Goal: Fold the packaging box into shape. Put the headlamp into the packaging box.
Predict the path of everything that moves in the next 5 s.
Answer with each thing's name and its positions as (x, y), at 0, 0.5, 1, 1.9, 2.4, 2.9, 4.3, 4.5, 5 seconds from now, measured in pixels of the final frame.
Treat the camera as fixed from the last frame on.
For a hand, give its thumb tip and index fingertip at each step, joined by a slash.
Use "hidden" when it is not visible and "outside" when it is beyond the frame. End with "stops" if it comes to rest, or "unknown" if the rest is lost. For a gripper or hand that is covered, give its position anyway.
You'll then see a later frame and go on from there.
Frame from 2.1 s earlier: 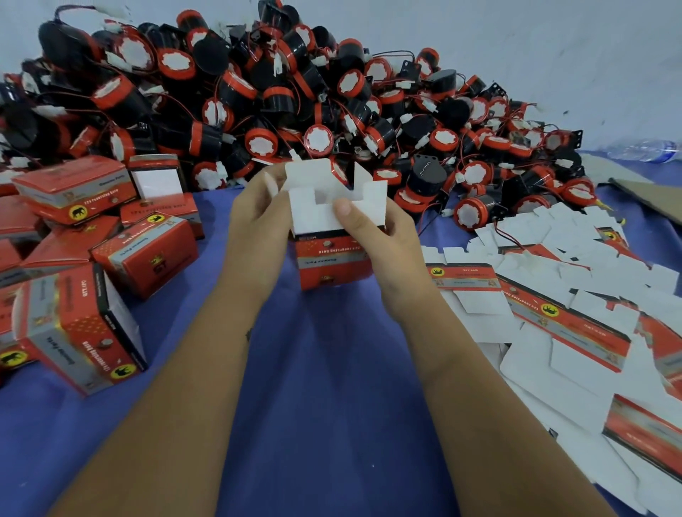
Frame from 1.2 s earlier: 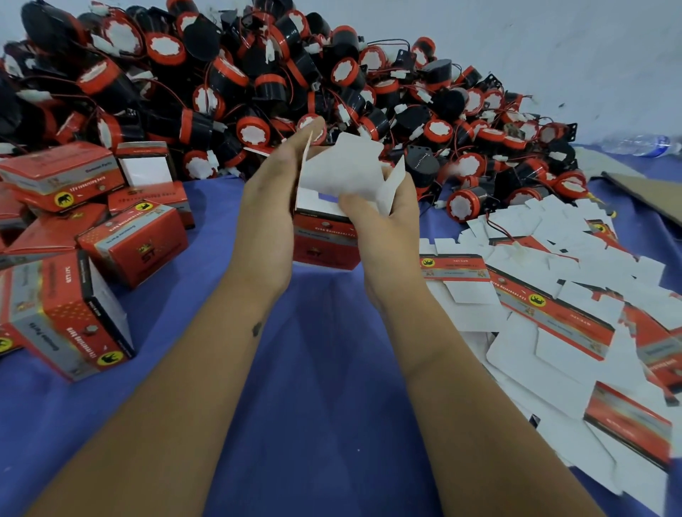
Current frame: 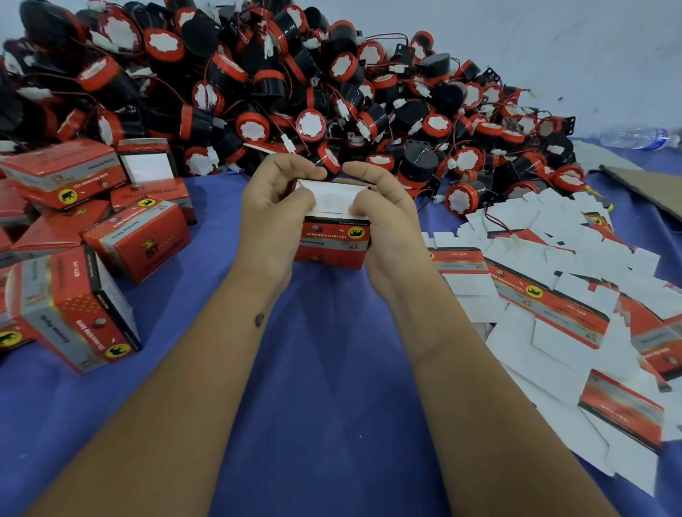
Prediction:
red packaging box: (332, 222) (334, 222) (332, 201) (292, 177) (300, 184) (320, 202) (324, 210) (332, 216) (335, 219)
black and red headlamp: (417, 167) (417, 167) (417, 167) (416, 157) (410, 140) (386, 185) (317, 215) stops
left hand: (308, 202)/(314, 171) (320, 195)/(331, 175) (320, 191)/(322, 154) (306, 193)/(276, 188) (317, 200)/(288, 194) (341, 223)/(304, 205) (337, 234)/(306, 191) (339, 244)/(318, 196) (338, 214)/(333, 193)
right hand: (350, 209)/(341, 170) (348, 209)/(344, 169) (370, 181)/(353, 168) (408, 179)/(414, 143) (383, 150)/(418, 127) (367, 201)/(396, 159) (389, 186)/(393, 178) (377, 189)/(373, 178) (352, 192)/(329, 190)

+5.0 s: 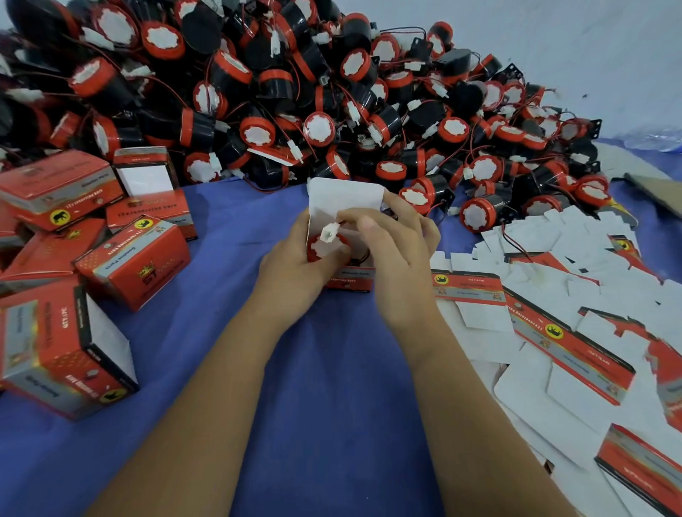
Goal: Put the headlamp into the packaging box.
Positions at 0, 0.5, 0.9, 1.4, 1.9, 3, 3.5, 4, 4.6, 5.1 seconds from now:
red packaging box: (344, 245) (342, 247) (341, 249) (337, 246) (335, 245) (336, 249) (335, 258) (333, 255) (337, 252) (339, 253)
black and red headlamp: (326, 246) (327, 248) (327, 249) (322, 247) (321, 246) (337, 237) hidden hidden hidden hidden
left hand: (347, 238)/(341, 213) (340, 249)/(338, 216) (339, 247)/(336, 212) (334, 243)/(324, 213) (334, 243)/(321, 213) (315, 235)/(322, 214) (314, 246)/(324, 241) (312, 254)/(321, 234) (330, 267)/(332, 246) (331, 261)/(333, 225)
right hand: (364, 221)/(339, 218) (363, 206)/(367, 206) (371, 223)/(371, 203) (364, 239)/(380, 207) (364, 245)/(367, 221) (348, 242)/(350, 229) (364, 257)/(346, 238) (343, 263)/(347, 238) (353, 251)/(352, 249) (364, 249)/(354, 254)

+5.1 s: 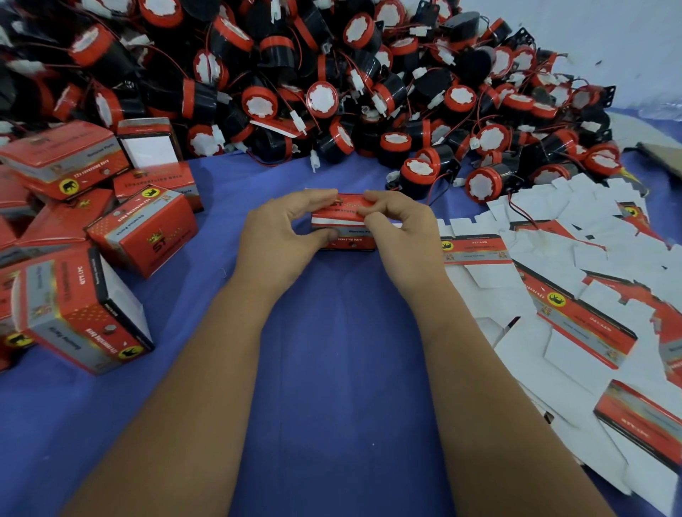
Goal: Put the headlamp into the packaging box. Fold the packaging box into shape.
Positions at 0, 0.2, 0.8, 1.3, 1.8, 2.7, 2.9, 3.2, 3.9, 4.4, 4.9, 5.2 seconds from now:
red packaging box: (344, 221) (344, 212) (309, 200) (219, 208) stops
red packaging box: (471, 254) (471, 254) (471, 254) (443, 259) (382, 278) (326, 164) (321, 170) (330, 162) (375, 203) (361, 194) (349, 203) (352, 212)
left hand: (336, 229)/(337, 192) (325, 214)/(330, 185) (295, 187)/(299, 157) (295, 207)/(305, 182) (312, 204)/(330, 202) (337, 158)/(329, 147) (269, 159)/(309, 151) (294, 161)/(290, 122) (385, 269)/(372, 163) (361, 225)/(338, 189) (309, 178)/(324, 160) (310, 169)/(340, 171)
right hand: (369, 216)/(359, 221) (366, 213)/(356, 211) (329, 226)/(311, 210) (460, 225)/(466, 211) (403, 229)/(408, 201) (385, 212)/(374, 198) (355, 239)/(334, 226) (376, 222)/(363, 202) (397, 222)/(397, 190) (398, 193)/(403, 151) (367, 193)/(365, 180) (362, 214)/(366, 189)

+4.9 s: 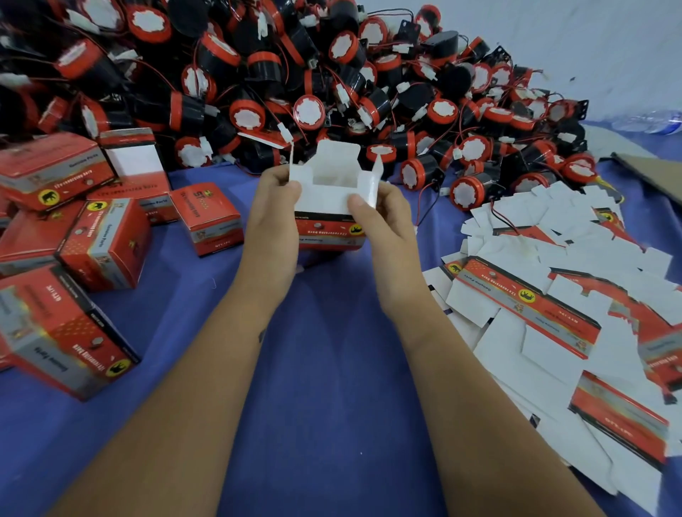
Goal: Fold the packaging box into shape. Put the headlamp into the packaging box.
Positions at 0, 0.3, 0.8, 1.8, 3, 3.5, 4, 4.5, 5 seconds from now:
red packaging box: (331, 208) (334, 217) (335, 222) (335, 223) (310, 194) (291, 170) (286, 173) (268, 158) (325, 192)
black and red headlamp: hidden hidden hidden hidden (366, 205) (331, 217) (330, 233) (338, 180) (384, 174)
left hand: (294, 186)/(309, 169) (296, 178)/(325, 180) (307, 206)/(318, 169) (323, 219)/(336, 179) (298, 195)/(307, 185) (293, 188)/(289, 175) (292, 180)/(278, 178) (289, 175)/(292, 177) (336, 226)/(308, 191)
right hand: (352, 201)/(350, 189) (348, 221)/(351, 197) (355, 201)/(336, 180) (341, 228)/(351, 186) (378, 202)/(359, 193) (342, 259)/(347, 271) (318, 235)/(358, 192) (329, 218)/(351, 158) (360, 204)/(380, 154)

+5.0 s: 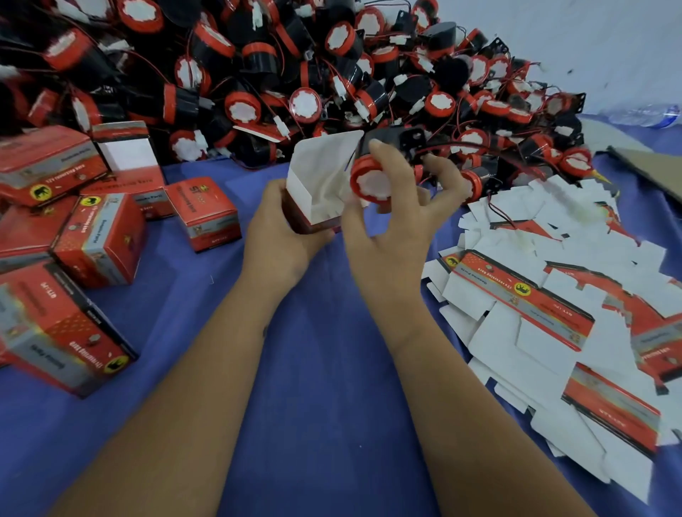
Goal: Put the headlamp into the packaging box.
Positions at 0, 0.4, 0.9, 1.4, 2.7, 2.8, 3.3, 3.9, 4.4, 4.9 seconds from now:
red packaging box: (322, 187) (325, 200) (324, 204) (326, 214) (330, 215) (331, 215) (328, 230) (333, 224) stops
black and red headlamp: (382, 168) (337, 199) (317, 214) (312, 216) (316, 219) (323, 220) hidden hidden hidden hidden
left hand: (334, 221)/(305, 185) (328, 229)/(315, 198) (326, 224)/(317, 201) (316, 213)/(309, 185) (318, 210)/(313, 196) (316, 202)/(323, 196) (299, 218)/(317, 205) (326, 220)/(324, 198) (326, 219)/(325, 216) (325, 237)/(321, 222)
right hand: (358, 198)/(378, 148) (316, 214)/(345, 167) (333, 209)/(332, 211) (373, 196)/(360, 179) (345, 216)/(341, 223) (344, 213)/(342, 233) (354, 220)/(336, 203) (337, 228)/(341, 200) (351, 219)/(344, 199) (360, 233)/(343, 219)

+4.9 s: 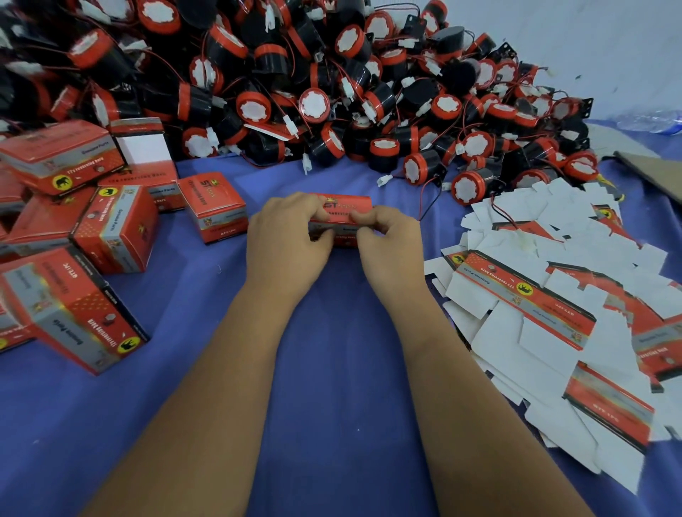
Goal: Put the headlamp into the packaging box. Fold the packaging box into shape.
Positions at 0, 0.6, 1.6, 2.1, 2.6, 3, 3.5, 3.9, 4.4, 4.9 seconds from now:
red packaging box: (341, 219) (189, 213) stops
red packaging box: (524, 294) (524, 294) (346, 231) (335, 217) (324, 187) (340, 173) (339, 183) (340, 192) (349, 199) (348, 219)
left hand: (330, 232)/(326, 218) (357, 205)/(364, 181) (317, 212)/(328, 220) (311, 209)/(312, 188) (311, 168)/(282, 150) (374, 202)/(333, 155) (325, 168)/(314, 138) (300, 155)/(302, 134) (303, 161)/(322, 139) (327, 190)/(347, 157)
right hand: (364, 229)/(348, 215) (338, 230)/(330, 245) (366, 220)/(376, 195) (358, 225)/(377, 189) (351, 220)/(346, 184) (330, 225)/(365, 148) (370, 201)/(383, 163) (360, 196)/(376, 191) (366, 187)/(371, 168) (353, 216)/(357, 187)

